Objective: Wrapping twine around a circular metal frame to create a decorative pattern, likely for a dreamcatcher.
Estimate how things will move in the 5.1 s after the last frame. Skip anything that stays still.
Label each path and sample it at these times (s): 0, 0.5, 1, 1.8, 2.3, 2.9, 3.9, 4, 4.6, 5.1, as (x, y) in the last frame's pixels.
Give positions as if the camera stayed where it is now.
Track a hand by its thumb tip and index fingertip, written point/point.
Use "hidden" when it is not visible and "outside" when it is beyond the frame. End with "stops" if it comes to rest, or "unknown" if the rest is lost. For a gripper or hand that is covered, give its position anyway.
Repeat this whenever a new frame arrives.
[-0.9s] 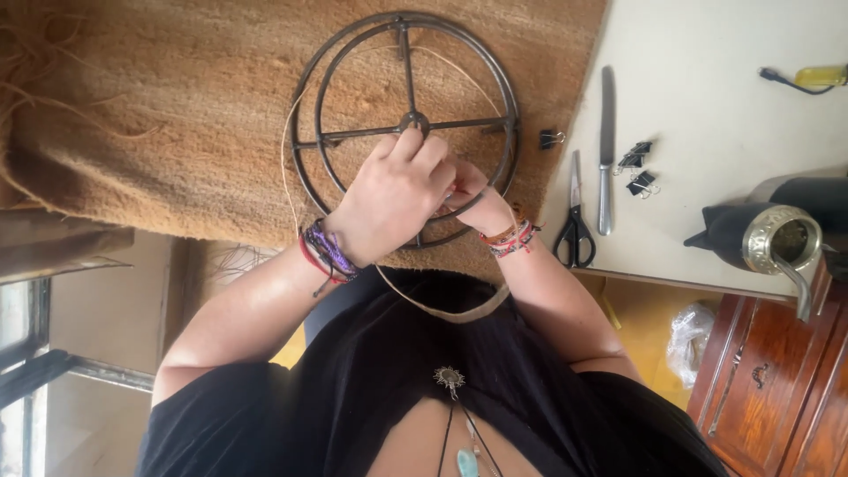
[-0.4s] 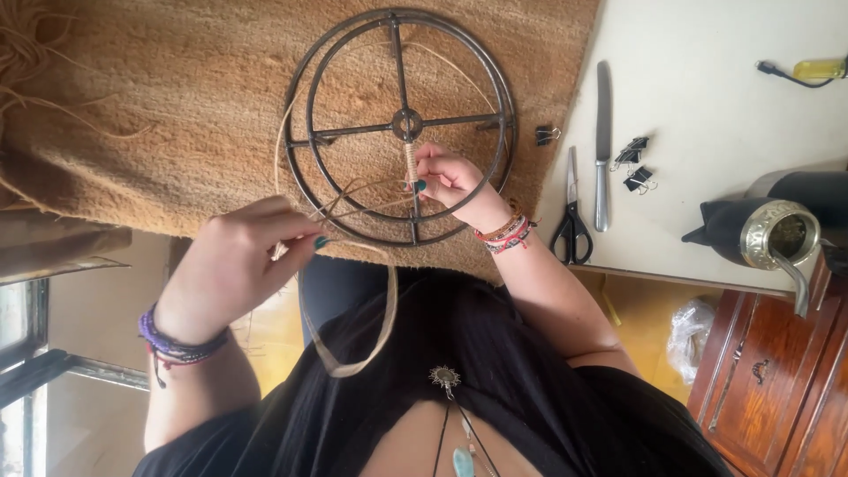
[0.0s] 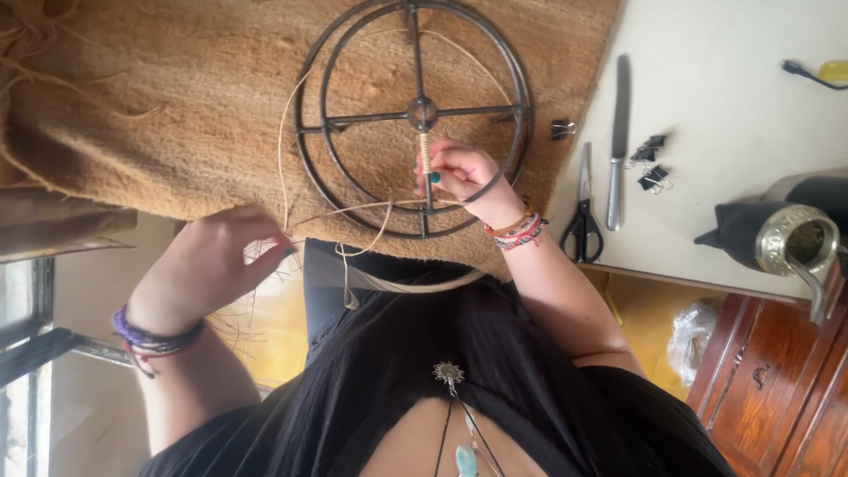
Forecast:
long beige twine strand: (398, 288) (441, 325) (440, 323) (497, 286) (451, 314) (451, 323) (440, 332) (439, 330) (449, 330) (443, 312)
left hand: (285, 247)/(291, 249) (454, 196)/(443, 175) (440, 174)/(431, 176) (410, 198)/(385, 203) (357, 160)/(361, 192) (430, 170)/(430, 177) (438, 191)/(463, 137) (438, 176)/(467, 153) (438, 179)/(438, 178) (406, 158)/(427, 162)
right hand: (428, 173)/(433, 182) (473, 174)/(480, 178) (494, 155)/(490, 169) (433, 183)/(417, 177) (427, 174)/(418, 187) (450, 184)/(450, 190) (461, 180)/(462, 167) (472, 175)/(466, 171) (477, 163)/(460, 190) (458, 167)/(452, 188)

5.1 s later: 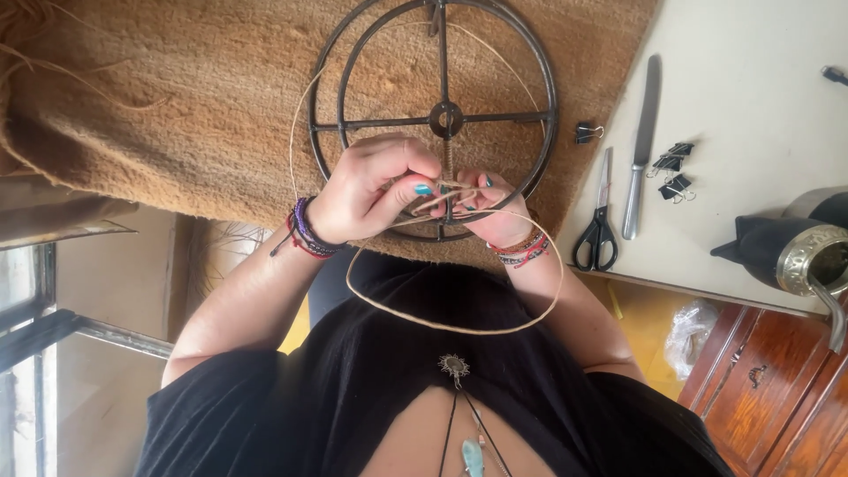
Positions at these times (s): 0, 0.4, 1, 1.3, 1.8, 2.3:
long beige twine strand: (457, 330) (450, 335) (459, 326) (470, 293) (457, 314) (457, 295)
left hand: (428, 177)/(449, 180) (408, 181)/(405, 204) (382, 145)/(380, 199) (407, 290)/(441, 325) (344, 292)/(370, 330) (468, 242)/(469, 208)
right hand: (476, 175)/(469, 196) (439, 196)/(430, 185) (449, 193)/(440, 198) (440, 186)/(439, 197) (446, 189)/(450, 205) (506, 185)/(497, 194)

